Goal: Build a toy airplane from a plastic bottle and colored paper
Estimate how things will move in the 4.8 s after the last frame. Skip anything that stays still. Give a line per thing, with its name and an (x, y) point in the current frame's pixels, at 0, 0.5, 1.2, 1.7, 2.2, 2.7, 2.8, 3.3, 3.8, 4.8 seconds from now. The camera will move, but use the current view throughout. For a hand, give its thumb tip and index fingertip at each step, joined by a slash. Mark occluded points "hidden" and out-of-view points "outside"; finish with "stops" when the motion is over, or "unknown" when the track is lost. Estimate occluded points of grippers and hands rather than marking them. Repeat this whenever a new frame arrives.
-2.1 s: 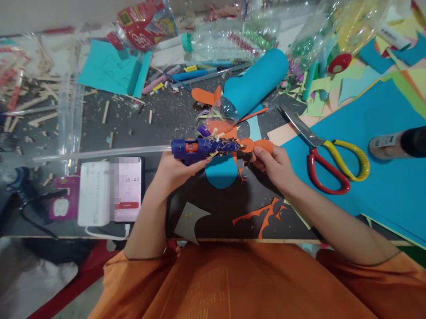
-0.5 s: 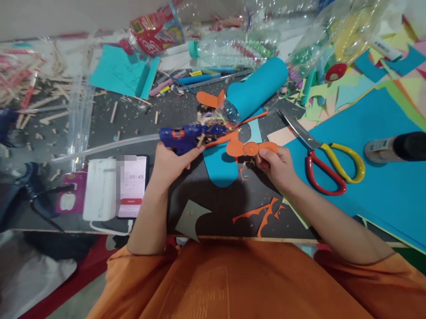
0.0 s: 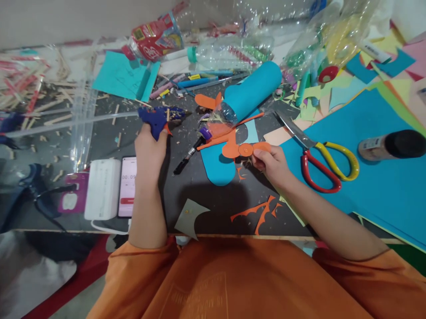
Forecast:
orange paper propeller: (245, 151) (245, 159) (194, 121) (202, 126) (188, 123) (202, 127) (208, 130) (217, 137) (218, 138) (223, 133)
plastic bottle wrapped in blue paper: (248, 96) (248, 96) (248, 97) (252, 137) (259, 131) (290, 126) (298, 121) (291, 124) (286, 125) (288, 121)
left hand: (167, 133)/(158, 134) (235, 157)/(234, 159) (189, 129)/(195, 126) (195, 132)/(202, 138) (183, 132)/(194, 139) (195, 131)/(193, 145) (200, 134)/(193, 148) (214, 146)/(208, 157) (222, 155)/(214, 159) (218, 165)/(230, 140)
right hand: (251, 150)/(259, 165) (250, 154)/(261, 170) (241, 109)/(227, 96) (251, 147)/(237, 127) (233, 170)/(233, 164) (266, 140)/(256, 129) (275, 134)/(264, 127) (275, 133)/(257, 128) (277, 133)/(257, 133) (281, 126)/(260, 131)

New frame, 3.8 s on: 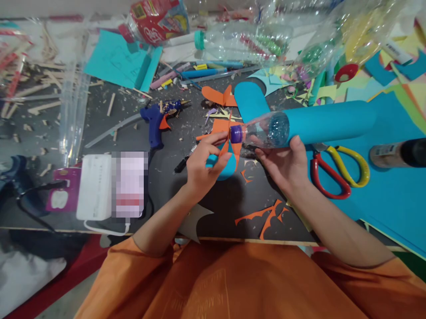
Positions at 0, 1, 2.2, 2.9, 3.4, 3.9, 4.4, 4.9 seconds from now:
orange paper propeller: (228, 136) (235, 132) (232, 145) (224, 128) (223, 130) (222, 134) (238, 130) (235, 131)
plastic bottle wrapped in blue paper: (305, 126) (307, 122) (294, 123) (313, 136) (314, 132) (311, 132) (302, 123) (300, 125)
left hand: (231, 155)/(221, 159) (229, 167)/(242, 139) (229, 155)/(227, 144) (221, 143)/(230, 125) (219, 145)/(228, 122) (212, 150)/(229, 118) (246, 187)/(241, 129) (248, 182)/(239, 129)
right hand: (294, 134)/(269, 133) (299, 127)/(273, 131) (288, 131)/(266, 135) (271, 147)/(279, 116) (272, 144)/(275, 121) (272, 144)/(263, 135) (298, 129)/(273, 130) (294, 131)/(268, 128)

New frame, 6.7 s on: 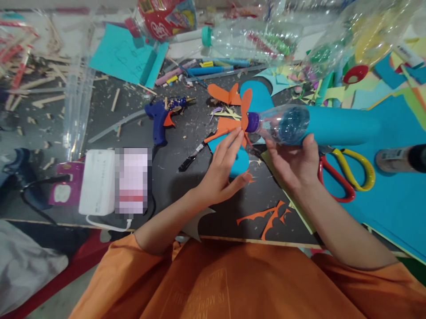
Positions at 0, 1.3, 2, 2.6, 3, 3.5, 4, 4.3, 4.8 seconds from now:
orange paper propeller: (245, 121) (227, 132) (226, 138) (262, 203) (247, 202) (238, 203) stops
plastic bottle wrapped in blue paper: (315, 126) (315, 141) (314, 128) (253, 136) (246, 137) (244, 141) stops
orange paper tail with fin: (230, 96) (230, 96) (230, 96) (230, 96) (230, 96) (230, 96) (240, 55) (284, 135) hidden
left hand: (252, 183)/(249, 132) (233, 152)/(235, 121) (232, 143)/(219, 125) (244, 158)/(237, 122) (242, 157)/(237, 124) (246, 163)/(245, 135) (246, 162)/(247, 137) (231, 150)/(245, 137) (224, 149)/(231, 130)
right hand: (309, 132)/(282, 126) (271, 157)/(271, 128) (285, 147)/(275, 124) (270, 144)/(258, 139) (259, 151)/(258, 135) (266, 121)/(263, 121) (245, 70)/(238, 71) (282, 137)/(280, 134) (259, 160)/(240, 152)

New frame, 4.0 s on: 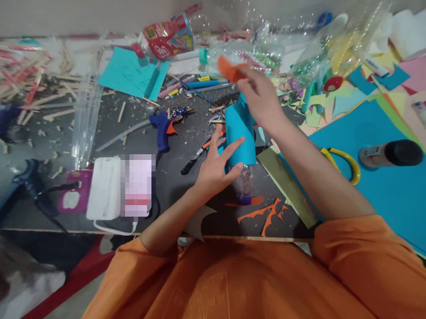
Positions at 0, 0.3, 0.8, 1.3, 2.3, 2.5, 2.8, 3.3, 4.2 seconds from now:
dark blue hot glue gun: (164, 123) (164, 123) (164, 123) (165, 122) (201, 97) (204, 97) (207, 97) (206, 97) (200, 100)
orange paper tail with fin: (234, 73) (274, 137) hidden hidden (255, 171) stops
left hand: (243, 164)/(243, 141) (230, 153)/(241, 141) (223, 152)/(229, 135) (175, 134)/(160, 136) (214, 112)/(201, 122) (222, 104)/(203, 120) (225, 107)/(205, 121) (223, 107)/(199, 123) (210, 110)/(197, 121)
right hand: (238, 84)/(232, 85) (273, 140)/(271, 136) (255, 161)/(238, 155) (256, 159)/(238, 154) (248, 165)/(232, 156) stops

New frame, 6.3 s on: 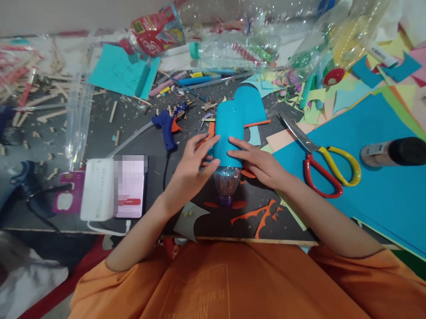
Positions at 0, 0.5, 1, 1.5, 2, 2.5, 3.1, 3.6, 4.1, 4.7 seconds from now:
orange paper tail with fin: (247, 173) (255, 169) (234, 144) (239, 137) (232, 113) (231, 106) (234, 107) (236, 107) (233, 107) (231, 106)
left hand: (214, 160)/(218, 139) (233, 162)/(236, 143) (230, 163)/(246, 150) (231, 163)/(228, 137) (227, 139)/(217, 108) (231, 137)/(215, 100) (230, 138)/(216, 106) (229, 137)/(217, 105) (228, 139)/(220, 109) (229, 138)/(223, 111)
right hand: (245, 163)/(226, 155) (256, 156)/(235, 152) (237, 134)/(224, 111) (255, 131)/(254, 117) (246, 109)/(247, 120) (247, 100)/(245, 113) (243, 105)/(249, 120) (242, 105)/(249, 121) (240, 112)/(247, 111) (241, 114)/(228, 115)

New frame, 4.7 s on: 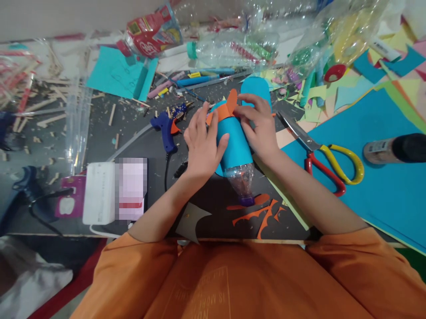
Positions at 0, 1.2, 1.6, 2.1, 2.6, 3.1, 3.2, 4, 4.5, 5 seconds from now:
left hand: (229, 138)/(222, 111) (229, 134)/(228, 116) (227, 132)/(228, 116) (226, 133)/(228, 112) (227, 133)/(227, 113) (228, 134)/(228, 113) (228, 134)/(228, 115) (231, 134)/(231, 116) (230, 134)/(227, 114) (230, 132)/(229, 113)
right hand: (241, 114)/(227, 115) (236, 117)/(224, 119) (237, 115)/(224, 114) (235, 116)/(220, 114) (235, 117)/(224, 119) (238, 117)/(223, 115) (236, 117)/(223, 116) (227, 111)/(230, 97) (229, 109)/(228, 84) (224, 109)/(227, 83)

